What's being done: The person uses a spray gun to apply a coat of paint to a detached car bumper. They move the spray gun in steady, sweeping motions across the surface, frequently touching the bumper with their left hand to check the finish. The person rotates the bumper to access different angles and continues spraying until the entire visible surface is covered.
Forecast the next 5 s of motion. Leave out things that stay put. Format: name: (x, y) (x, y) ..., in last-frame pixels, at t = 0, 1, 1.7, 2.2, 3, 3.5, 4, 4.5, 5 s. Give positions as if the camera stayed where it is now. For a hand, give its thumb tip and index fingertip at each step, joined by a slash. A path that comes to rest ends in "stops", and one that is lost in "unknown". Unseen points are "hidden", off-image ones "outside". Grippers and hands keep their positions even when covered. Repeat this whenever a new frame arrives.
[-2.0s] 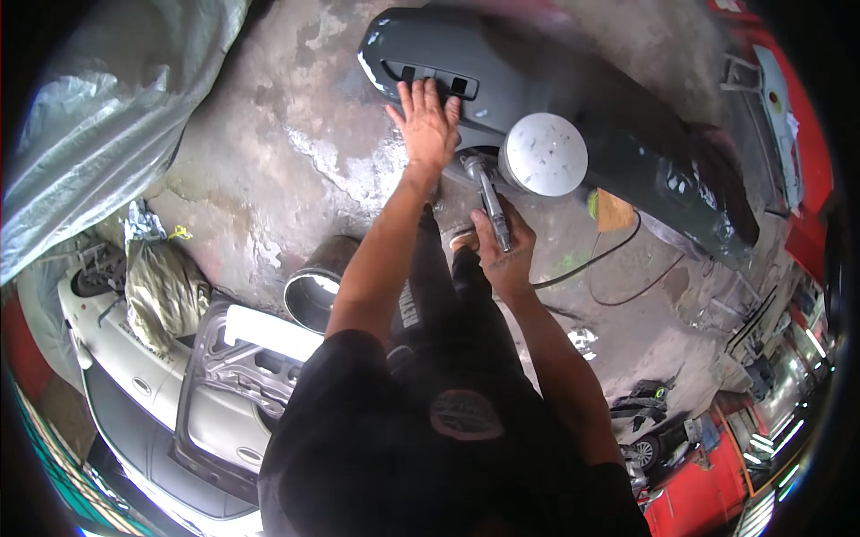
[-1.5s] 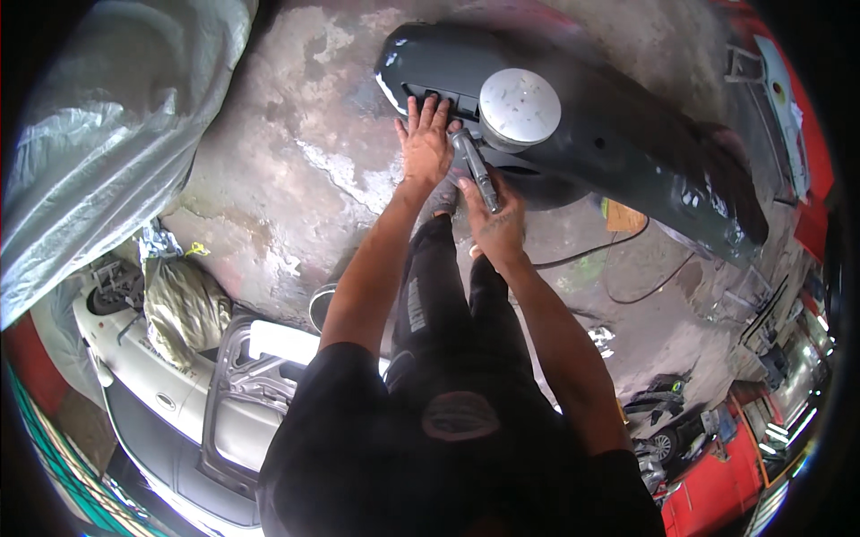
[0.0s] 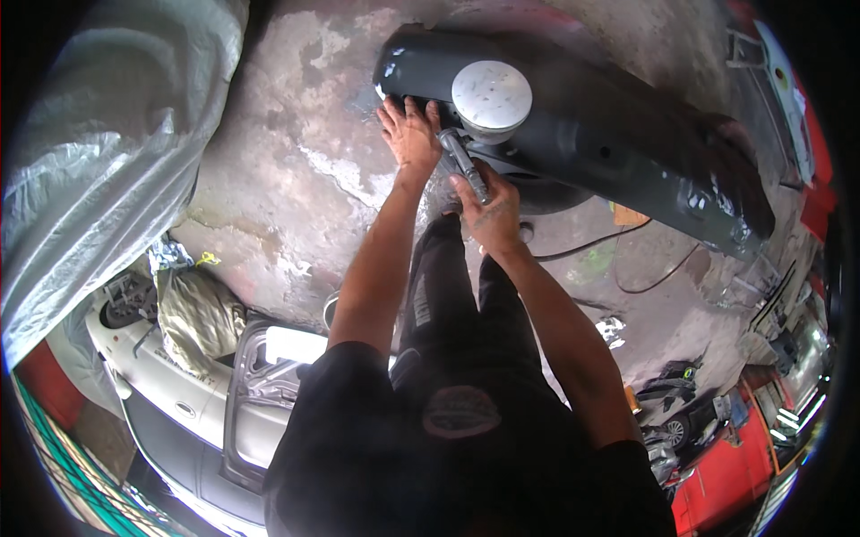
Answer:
metal spray gun with paint cup: (477, 129) (462, 116) (467, 121) (473, 121) (461, 112) (464, 117) (463, 118) (477, 118) (525, 140)
left hand: (432, 108)/(406, 97) (442, 147)/(426, 113) (420, 118)/(408, 101) (439, 110)/(408, 98) (433, 131)/(418, 105) (398, 117)/(381, 108) (409, 118)/(396, 104) (433, 113)/(415, 96) (468, 130)/(461, 110)
right hand: (455, 177)/(462, 167) (442, 163)/(451, 150) (447, 167)/(456, 155) (449, 170)/(457, 156) (439, 158)/(450, 148) (443, 163)/(454, 151) (446, 164)/(456, 153) (456, 164)/(463, 156) (493, 181)/(499, 167)

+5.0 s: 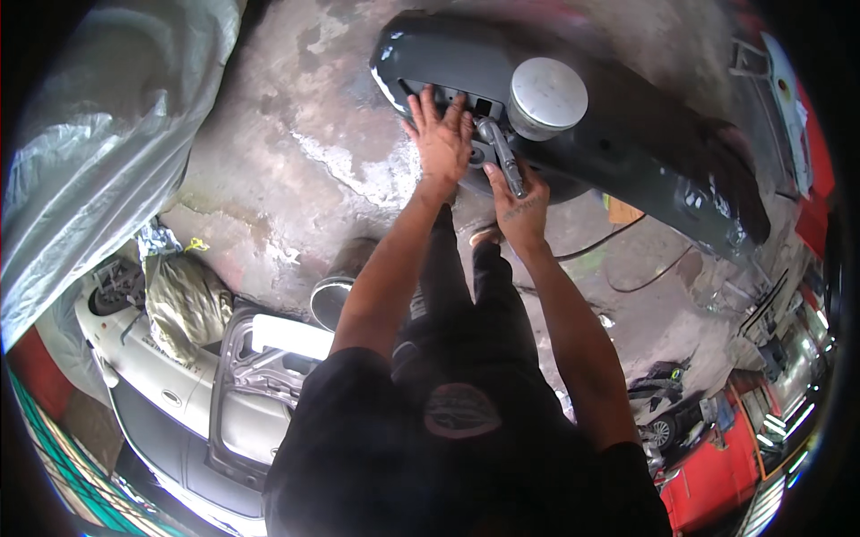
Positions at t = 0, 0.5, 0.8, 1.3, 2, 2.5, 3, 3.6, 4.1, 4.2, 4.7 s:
metal spray gun with paint cup: (524, 128) (542, 141) (550, 150) (544, 142) (532, 139) (540, 150) (540, 135) (490, 112) (495, 115) (497, 116) (506, 120)
left hand: (466, 116)/(459, 96) (496, 142)/(497, 109) (489, 124)/(486, 101) (478, 119)/(472, 96) (457, 124)/(455, 106) (477, 135)/(490, 119) (480, 128)/(486, 117) (435, 107)/(422, 88) (433, 84)/(405, 68) (413, 82)/(389, 73) (427, 62)/(401, 48)
right hand: (489, 167)/(495, 153) (501, 179)/(509, 166) (509, 186)/(516, 177) (506, 178)/(518, 167) (497, 178)/(509, 164) (506, 189)/(515, 181) (515, 181)/(522, 172) (472, 160)/(482, 150) (466, 159)/(472, 146) (469, 162)/(476, 150) (472, 163)/(479, 152)

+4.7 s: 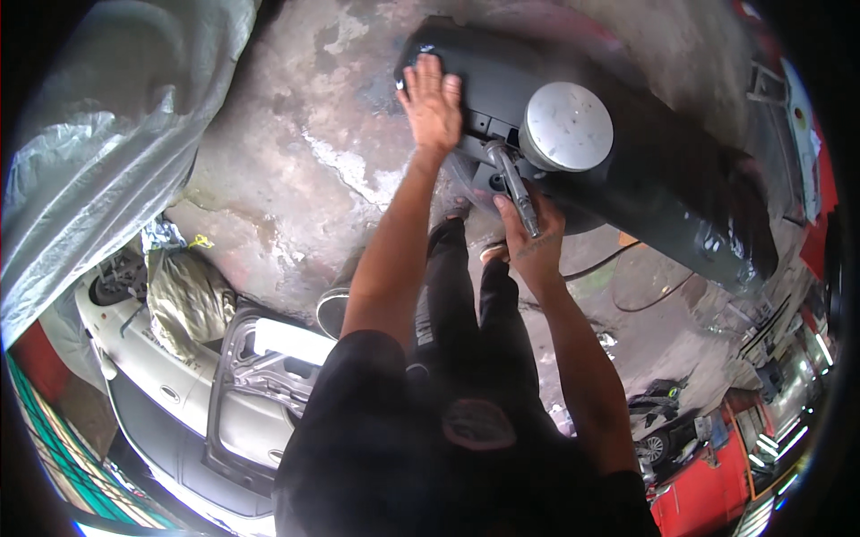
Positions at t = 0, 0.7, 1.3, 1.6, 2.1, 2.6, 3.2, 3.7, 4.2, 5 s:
metal spray gun with paint cup: (537, 156) (633, 261) (667, 311) (690, 327) (685, 314) (708, 327) (724, 327) (728, 326) (740, 336) (752, 337)
left hand: (452, 79)/(424, 61) (574, 164)/(581, 125) (651, 220)/(668, 189) (671, 257)/(698, 236) (655, 253)/(681, 235) (683, 253)/(697, 254) (727, 274)/(730, 276) (710, 274)/(720, 274) (739, 269)/(753, 259) (747, 262)/(758, 253)
right hand: (499, 200)/(507, 187) (588, 284)/(594, 269) (635, 325)/(645, 312) (665, 337)/(670, 326) (664, 332)/(672, 324) (688, 342)/(694, 334) (712, 335)/(713, 329) (719, 334)/(716, 327) (730, 344)/(730, 340) (746, 348)/(745, 342)

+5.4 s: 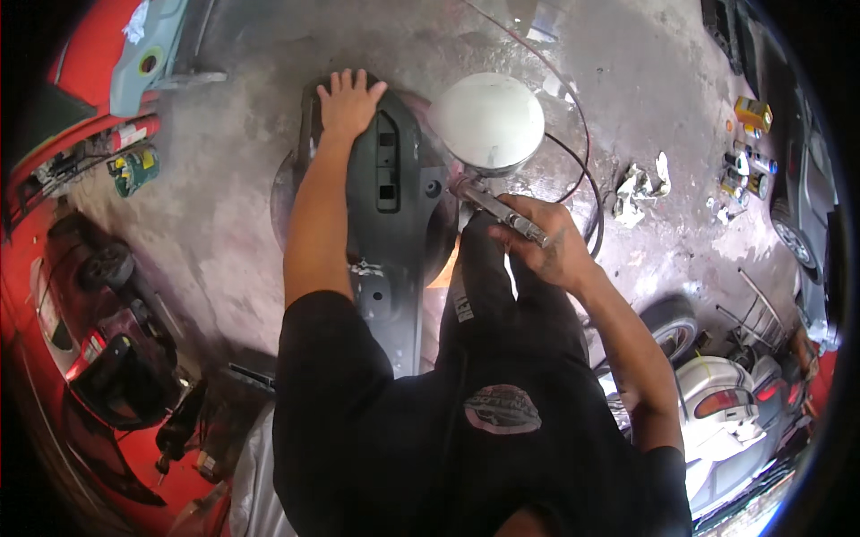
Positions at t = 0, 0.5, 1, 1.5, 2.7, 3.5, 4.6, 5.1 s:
metal spray gun with paint cup: (489, 161) (508, 169) (502, 175) (515, 185) (548, 247) (505, 182) (493, 157) (504, 151)
right hand: (495, 233)/(497, 206) (516, 235)/(517, 203) (517, 238)/(519, 205) (526, 246)/(529, 217) (564, 303)/(563, 275) (528, 246)/(528, 215) (512, 223)/(509, 190) (518, 214)/(515, 182)

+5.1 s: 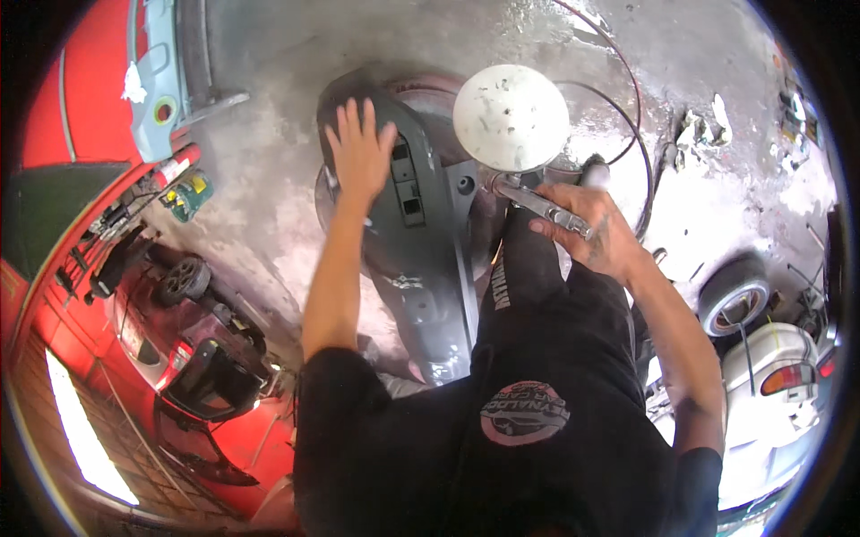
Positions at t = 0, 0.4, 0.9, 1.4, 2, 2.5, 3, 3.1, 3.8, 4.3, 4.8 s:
metal spray gun with paint cup: (515, 156) (513, 155) (514, 170) (529, 192) (474, 224) (467, 204) (462, 219) (464, 217) (452, 229) (496, 215) (515, 192)
left hand: (390, 132)/(366, 107) (384, 125)/(361, 102) (458, 187)/(453, 169) (396, 122)/(374, 93) (408, 189)/(388, 155) (446, 186)/(442, 161) (421, 125)/(413, 110) (408, 109)/(397, 100) (436, 152)/(432, 133) (459, 233)/(462, 208) (449, 176)/(448, 153)
right hand: (539, 227)/(533, 190) (545, 224)/(541, 188) (547, 239)/(548, 206) (546, 263)/(542, 228) (523, 281)/(521, 251) (521, 272)/(519, 239) (516, 279)/(516, 252) (516, 278)/(516, 253) (507, 289)/(506, 262) (533, 278)/(528, 242) (551, 257)/(550, 224)

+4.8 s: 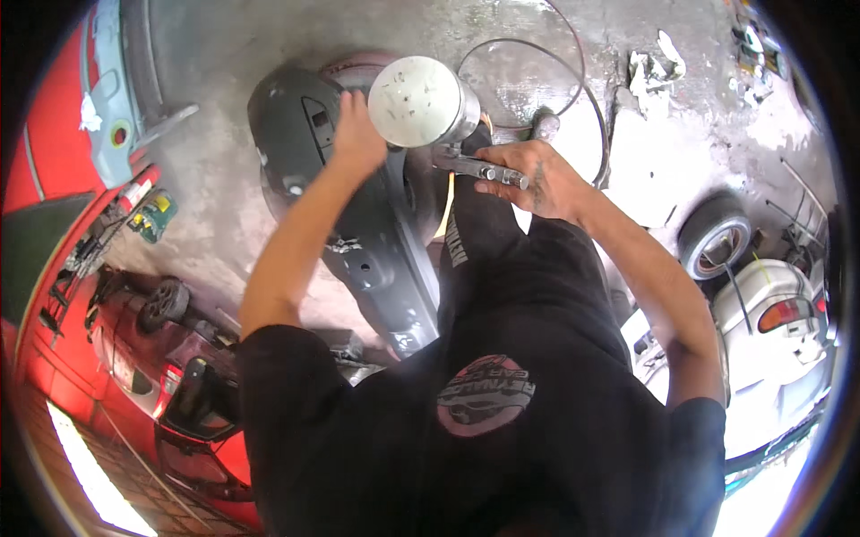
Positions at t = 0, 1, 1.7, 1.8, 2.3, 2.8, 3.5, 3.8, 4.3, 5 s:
metal spray gun with paint cup: (433, 128) (471, 181) (423, 227) (403, 218) (297, 167) (264, 111) (261, 29) (238, 35) (248, 47) (255, 32)
left hand: (382, 137)/(381, 116) (439, 212)/(433, 181) (383, 230)/(344, 236) (353, 195)/(319, 206) (343, 222)/(337, 214) (287, 104)/(282, 95) (301, 97)/(277, 100) (336, 91)/(314, 82) (326, 80)/(310, 76) (302, 88)/(288, 90)
right hand: (483, 188)/(477, 155) (523, 234)/(511, 203) (481, 275)/(468, 241) (462, 268)/(450, 234) (353, 231)/(352, 200) (321, 169)/(318, 141) (320, 36)/(322, 23) (287, 8)/outside (278, 23)/(286, 19) (278, 17)/(282, 13)

